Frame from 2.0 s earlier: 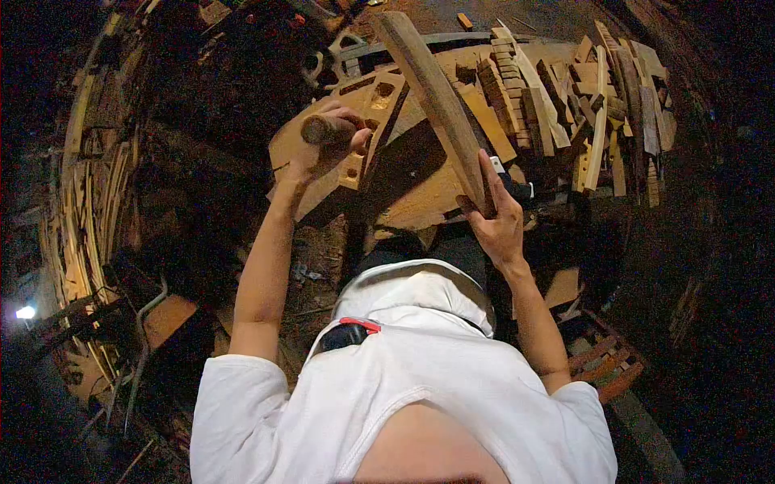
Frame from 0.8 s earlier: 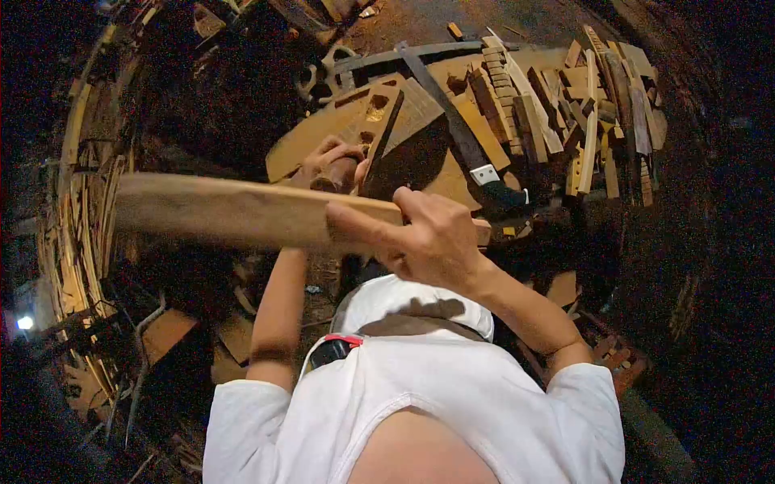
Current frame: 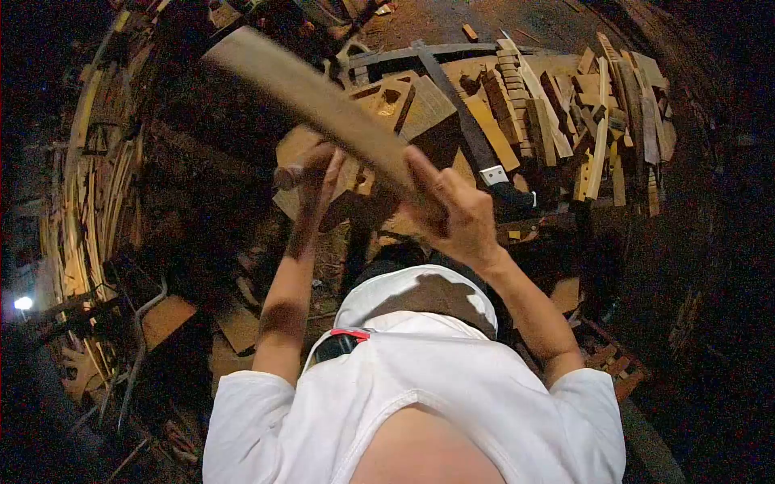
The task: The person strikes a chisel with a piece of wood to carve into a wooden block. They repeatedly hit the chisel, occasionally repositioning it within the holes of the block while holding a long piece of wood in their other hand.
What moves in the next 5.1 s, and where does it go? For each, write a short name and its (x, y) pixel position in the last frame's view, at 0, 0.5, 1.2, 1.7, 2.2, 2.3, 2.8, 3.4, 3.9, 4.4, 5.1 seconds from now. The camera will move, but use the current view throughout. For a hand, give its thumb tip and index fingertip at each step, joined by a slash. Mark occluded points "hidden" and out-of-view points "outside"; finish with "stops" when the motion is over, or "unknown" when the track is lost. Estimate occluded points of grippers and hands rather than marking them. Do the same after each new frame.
long wooden plank: (339, 121) (479, 100) (327, 183) (303, 184) (350, 144) (383, 112) (444, 98) (320, 171) (333, 98) (446, 85) (421, 75)
wooden-handled chisel: (305, 172) (321, 144) (350, 153) (358, 163) (352, 203) (337, 187) (334, 153) (349, 146) (347, 193) (318, 143) (315, 142)
left hand: (351, 150)/(341, 139) (364, 139)/(356, 133) (377, 143)/(370, 135) (378, 159)/(371, 148) (375, 178)/(370, 171) (368, 161)/(361, 152) (368, 148)/(363, 139) (376, 142)/(373, 133) (369, 170)/(363, 164) (359, 130)/(352, 129) (350, 128)/(348, 124)
right hand: (411, 212)/(408, 154) (480, 186)/(506, 135) (396, 219)/(355, 174) (391, 227)/(359, 185) (424, 227)/(415, 171) (439, 210)/(446, 150) (463, 190)/(482, 134) (397, 211)/(363, 162) (414, 202)/(404, 144) (459, 176)/(482, 116) (448, 171)/(470, 110)

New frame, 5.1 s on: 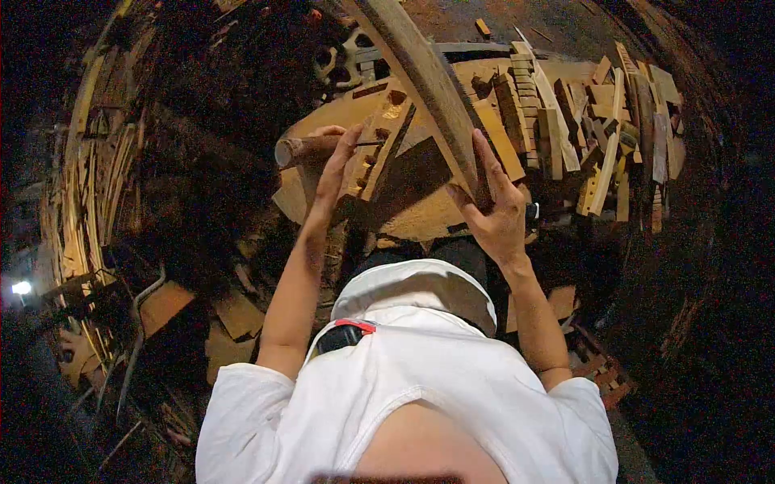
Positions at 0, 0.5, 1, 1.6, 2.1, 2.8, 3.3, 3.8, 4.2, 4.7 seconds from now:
long wooden plank: (430, 87) (418, 84) (323, 145) (408, 124) (469, 112) (449, 109) (438, 109) (310, 178) (309, 222) (361, 115)
wooden-handled chisel: (315, 148) (313, 140) (349, 142) (398, 148) (307, 143) (320, 145) (335, 146) (350, 151) (346, 176) (312, 182)
left hand: (352, 135)/(350, 129) (336, 128)/(344, 124) (379, 138)/(368, 139) (423, 161)/(415, 146) (338, 134)/(332, 123) (356, 141)/(345, 133) (369, 144)/(362, 140) (370, 155)/(368, 146) (369, 168)/(366, 161) (341, 159)/(335, 155)
right hand: (452, 191)/(479, 131) (446, 182)/(469, 120) (423, 216)/(410, 157) (455, 224)/(472, 174) (469, 203)/(498, 151) (463, 203)/(484, 151) (466, 213)/(476, 149) (411, 229)/(372, 187) (402, 242)/(352, 217) (425, 217)/(429, 153)

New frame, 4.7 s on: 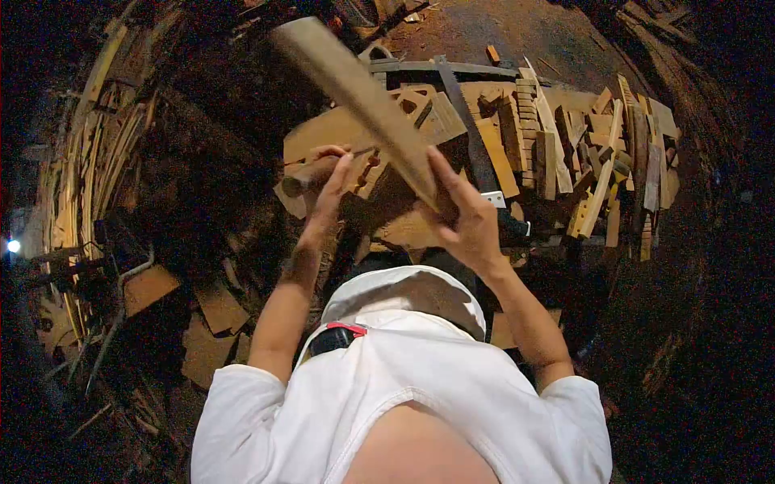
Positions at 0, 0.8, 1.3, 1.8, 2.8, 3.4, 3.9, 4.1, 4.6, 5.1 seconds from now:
long wooden plank: (375, 111) (419, 109) (284, 201) (323, 177) (441, 117) (427, 120) (348, 165) (319, 156) (337, 123) (425, 163)
wooden-handled chisel: (317, 173) (353, 143) (350, 163) (358, 166) (327, 126) (332, 131) (336, 125) (338, 135) (292, 149) (314, 123)
left hand: (348, 155)/(343, 151) (388, 143)/(379, 133) (380, 158)/(373, 145) (373, 170)/(370, 159) (354, 120)/(346, 110) (356, 139)/(355, 121) (361, 136)/(359, 123) (349, 141)/(345, 134) (324, 146)/(318, 137) (340, 106)/(334, 111)
right hand: (423, 214)/(434, 152) (443, 204)/(463, 149) (409, 233)/(381, 192) (399, 234)/(385, 184) (460, 207)/(483, 154) (450, 212)/(470, 157) (407, 213)/(380, 161) (382, 219)/(358, 167) (396, 215)/(396, 152) (433, 208)/(444, 166)

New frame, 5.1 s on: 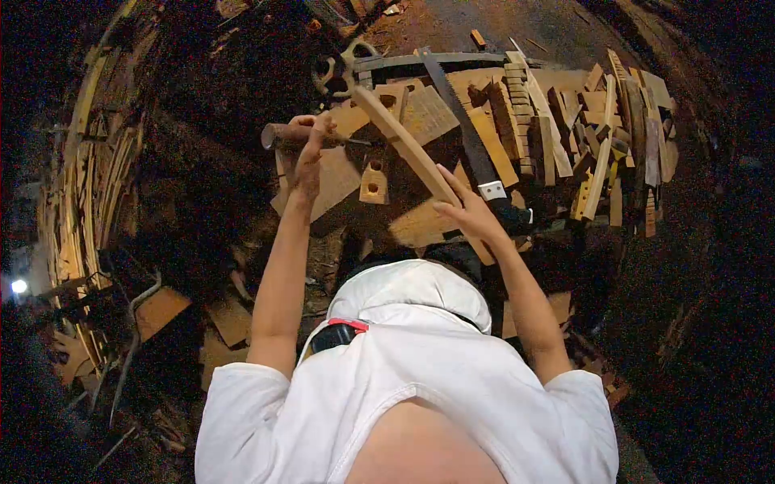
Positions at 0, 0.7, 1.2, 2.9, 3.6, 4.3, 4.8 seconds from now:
long wooden plank: (419, 162) (431, 151) (433, 152) (353, 101) (459, 101) (437, 98) (401, 86)
wooden-handled chisel: (300, 137) (330, 138) (328, 131) (343, 179) (330, 140) (324, 129) (327, 121)
left hand: (325, 116)/(319, 121) (360, 125)/(358, 119) (364, 124)/(357, 129) (365, 167)/(362, 162) (364, 127)/(360, 129) (355, 109)/(348, 110) (353, 103)/(353, 110)
right hand: (432, 207)/(438, 163) (448, 193)/(449, 168) (446, 193)/(445, 165) (426, 214)/(434, 153) (465, 188)/(493, 136) (459, 194)/(480, 135) (438, 179)/(459, 117)

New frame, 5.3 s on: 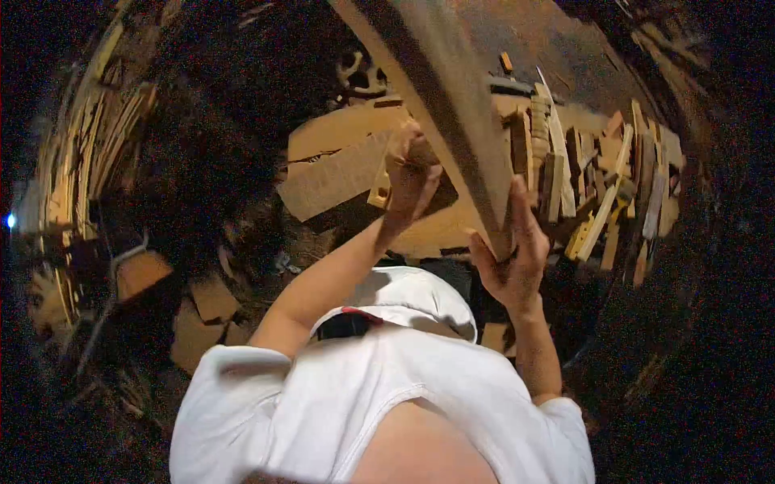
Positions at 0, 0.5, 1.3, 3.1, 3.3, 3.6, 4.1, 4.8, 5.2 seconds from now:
long wooden plank: (454, 109) (459, 129) (519, 142) (523, 139) (510, 141) (500, 143) (483, 143) (340, 175) (322, 201)
wooden-handled chisel: (419, 150) (442, 164) (353, 94) (389, 109) (364, 127) (366, 134) (376, 152) (381, 174) (384, 187)
left hand: (418, 148)/(426, 135) (464, 153)/(451, 148) (386, 81)/(379, 101) (409, 124)/(399, 109) (347, 117)/(372, 123) (391, 153)/(394, 141) (396, 164)/(398, 149) (397, 182)/(408, 159) (393, 184)/(397, 171)
right hand: (468, 228)/(503, 173) (470, 240)/(509, 194) (485, 238)/(527, 203) (489, 230)/(535, 194) (485, 233)/(527, 198) (480, 232)/(521, 194) (470, 233)/(509, 191) (429, 249)/(425, 203) (421, 253)/(399, 222)

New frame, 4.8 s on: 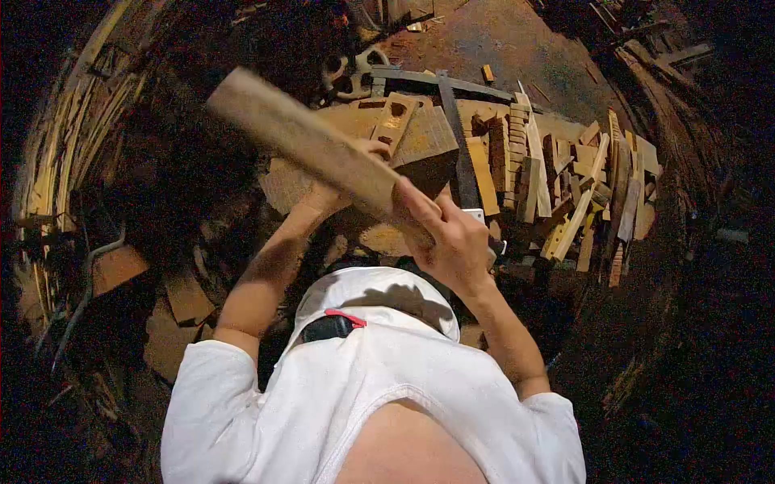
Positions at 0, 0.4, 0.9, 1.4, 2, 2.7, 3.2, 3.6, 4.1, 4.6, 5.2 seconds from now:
long wooden plank: (329, 157) (311, 182) (319, 206) (378, 116) (490, 131) (303, 191) (323, 164) (454, 128) (447, 138) (324, 181) (390, 121)
wooden-handled chisel: (367, 164) (369, 176) (370, 188) (344, 166) (351, 146) (368, 171) (370, 167) (321, 150) (355, 151) (366, 173) (345, 190)
left hand: (380, 174)/(392, 153) (377, 173)/(382, 162) (382, 187)/(386, 171) (372, 164)/(369, 156) (375, 149)/(374, 145) (386, 173)/(390, 162) (376, 175)/(378, 160) (356, 145)/(353, 137) (381, 159)/(382, 154) (379, 178)/(384, 165) (366, 183)/(367, 172)
right hand: (411, 234)/(411, 185) (403, 238)/(385, 204) (397, 244)/(379, 211) (413, 222)/(443, 171) (463, 219)/(501, 183) (403, 242)/(389, 207) (399, 236)/(396, 192) (444, 219)/(481, 175) (444, 223)/(478, 178) (412, 237)/(394, 196) (422, 224)/(451, 177)

